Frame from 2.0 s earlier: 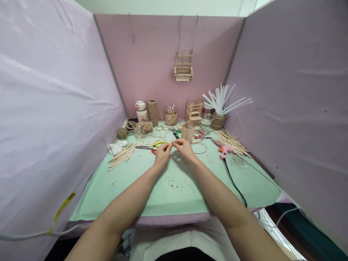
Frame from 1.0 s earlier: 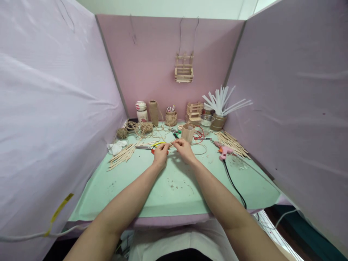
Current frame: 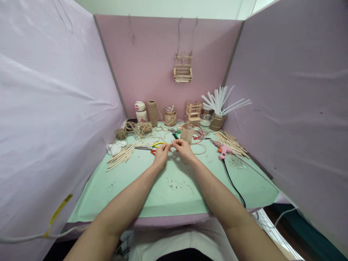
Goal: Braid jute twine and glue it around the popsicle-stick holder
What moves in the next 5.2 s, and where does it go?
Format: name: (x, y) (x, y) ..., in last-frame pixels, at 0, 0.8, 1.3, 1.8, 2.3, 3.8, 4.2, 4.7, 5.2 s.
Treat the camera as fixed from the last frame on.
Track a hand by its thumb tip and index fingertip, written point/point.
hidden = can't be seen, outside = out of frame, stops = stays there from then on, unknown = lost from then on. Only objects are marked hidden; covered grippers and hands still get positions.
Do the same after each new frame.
right hand: (172, 143)/(172, 145) (182, 136)/(183, 139) (178, 137)/(175, 137) (180, 139)/(179, 142) (184, 140)/(181, 136) (173, 141)/(172, 144) stops

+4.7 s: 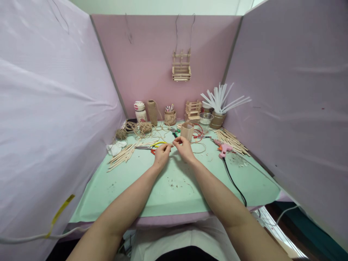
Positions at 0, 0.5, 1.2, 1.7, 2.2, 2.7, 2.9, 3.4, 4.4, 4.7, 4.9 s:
right hand: (174, 141)/(174, 141) (173, 142)/(172, 143) (174, 143)/(173, 145) (171, 144)/(171, 145) (170, 144)/(171, 143) (170, 144)/(170, 145) (170, 144)/(170, 144) (174, 141)/(175, 144) (180, 134)/(180, 138) (180, 135)/(176, 137) (175, 142)/(173, 144)

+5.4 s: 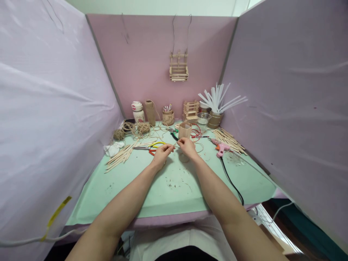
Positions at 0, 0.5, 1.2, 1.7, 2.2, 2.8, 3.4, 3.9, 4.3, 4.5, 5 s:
jute twine strands: (176, 146) (169, 145) (171, 144) (171, 145) (170, 144) (169, 145) (170, 145) (169, 144) (169, 144) (169, 144) (167, 147)
right hand: (179, 142)/(178, 143) (174, 144)/(168, 139) (172, 140)/(172, 141) (171, 141)/(171, 143) (171, 141)/(171, 143) (171, 142)/(170, 146) (171, 143)/(171, 146) (172, 141)/(171, 142) (170, 142)/(169, 143) stops

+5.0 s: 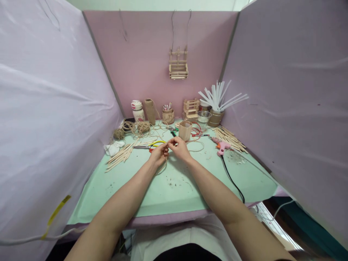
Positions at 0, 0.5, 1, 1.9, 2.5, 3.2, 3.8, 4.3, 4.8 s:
jute twine strands: (167, 146) (174, 146) (176, 144) (173, 145) stops
left hand: (169, 143)/(167, 145) (174, 147)/(173, 151) (175, 146)/(176, 148) (171, 146)/(173, 147) (169, 142)/(170, 143) (169, 144)/(171, 143) (170, 143)/(171, 148) stops
right hand: (169, 144)/(169, 144) (175, 140)/(176, 142) (178, 134)/(179, 137) (174, 140)/(174, 142) (173, 140)/(174, 137) (171, 140)/(171, 142) stops

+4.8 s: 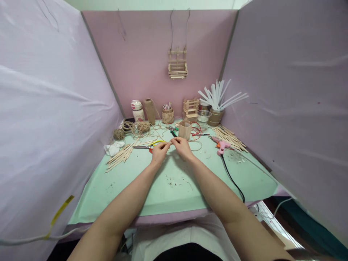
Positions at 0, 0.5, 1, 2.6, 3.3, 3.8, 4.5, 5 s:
right hand: (172, 139)/(170, 142) (170, 142)/(170, 141) (171, 140)/(171, 143) (171, 141)/(170, 144) (179, 138)/(177, 140) (171, 139)/(172, 144) stops

